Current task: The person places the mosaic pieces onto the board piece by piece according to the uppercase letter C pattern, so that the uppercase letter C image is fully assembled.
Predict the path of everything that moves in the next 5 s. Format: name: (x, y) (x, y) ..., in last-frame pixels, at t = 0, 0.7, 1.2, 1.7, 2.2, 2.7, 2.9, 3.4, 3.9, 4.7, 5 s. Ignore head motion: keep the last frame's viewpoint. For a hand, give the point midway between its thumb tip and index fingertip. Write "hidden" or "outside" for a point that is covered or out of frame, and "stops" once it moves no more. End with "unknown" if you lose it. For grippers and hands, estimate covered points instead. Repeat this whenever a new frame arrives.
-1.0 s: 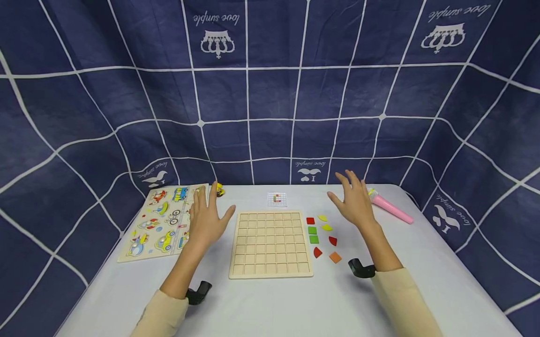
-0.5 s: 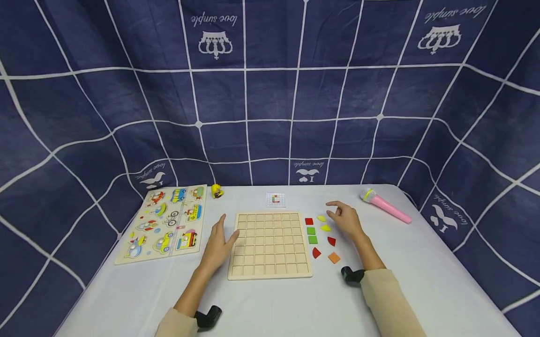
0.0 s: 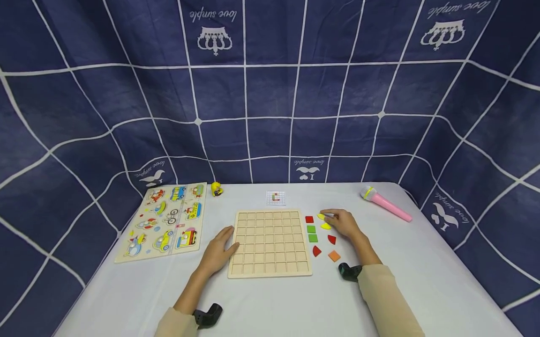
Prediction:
yellow quarter-circle tile: (321, 216) (323, 213) (324, 214) (325, 215) (326, 215) (319, 211) (308, 209) (280, 215) (278, 221) stops
right hand: (322, 217) (322, 214) (324, 216) (326, 218) (325, 219) (317, 214) (305, 213) (277, 218) (273, 223) (277, 222) (295, 216)

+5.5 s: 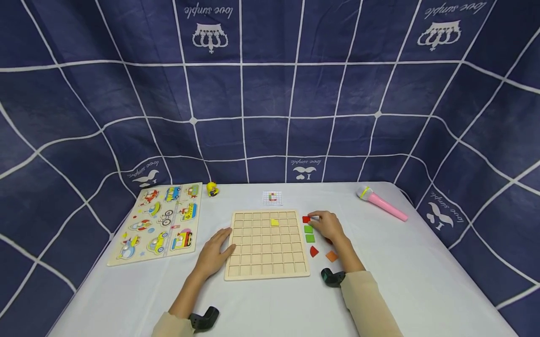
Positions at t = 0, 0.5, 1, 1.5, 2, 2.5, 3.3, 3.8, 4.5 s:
red square tile: (306, 219) (303, 213) (277, 211) (266, 222) stops
right hand: (306, 221) (303, 216) (277, 214) (264, 223) (264, 222) (292, 218) (322, 227) stops

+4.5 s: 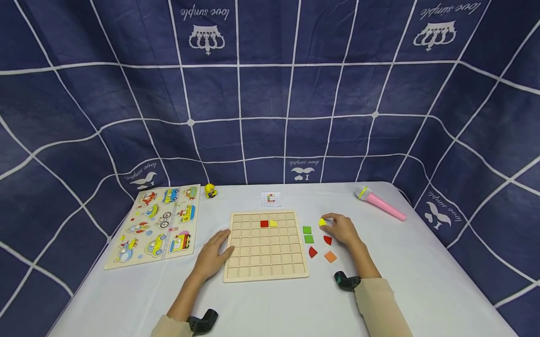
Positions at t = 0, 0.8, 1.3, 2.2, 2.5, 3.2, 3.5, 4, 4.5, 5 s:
yellow quarter-circle tile: (322, 222) (316, 218) (283, 212) (255, 223) stops
green square tile: (307, 229) (307, 229) (307, 229) (307, 229) (307, 229) (307, 229) (307, 229) (307, 229) (307, 227) (298, 221)
right hand: (321, 225) (315, 221) (281, 214) (252, 225) (252, 225) (258, 223) (277, 221) (306, 227) (308, 229) (297, 223)

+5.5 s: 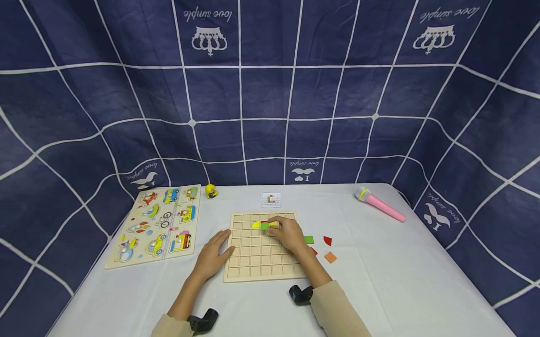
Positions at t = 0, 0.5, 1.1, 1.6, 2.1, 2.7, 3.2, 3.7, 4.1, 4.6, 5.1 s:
green square tile: (309, 240) (309, 240) (309, 240) (309, 240) (308, 239) (286, 234) (256, 238) stops
right hand: (263, 228) (254, 233) (259, 233) (301, 235) (310, 242) (285, 237) (255, 240) (254, 243) (270, 241) (304, 246) (311, 257)

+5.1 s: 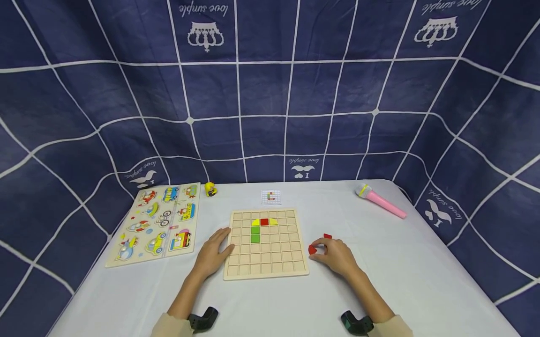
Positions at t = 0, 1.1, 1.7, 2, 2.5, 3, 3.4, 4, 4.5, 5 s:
red quarter-circle tile: (312, 250) (311, 244) (284, 243) (267, 246) (255, 248) stops
right hand: (310, 255) (312, 250) (282, 248) (265, 251) (253, 251) (253, 251) (253, 251) (288, 244) (326, 255) (330, 259)

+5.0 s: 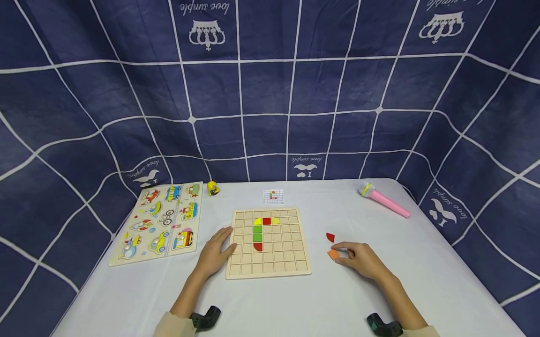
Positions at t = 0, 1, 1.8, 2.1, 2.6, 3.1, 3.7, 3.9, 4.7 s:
orange square tile: (333, 254) (300, 250) (269, 245) stops
right hand: (333, 258) (299, 254) (266, 248) (265, 249) (270, 248) (315, 239) (328, 240) (325, 241) (321, 242)

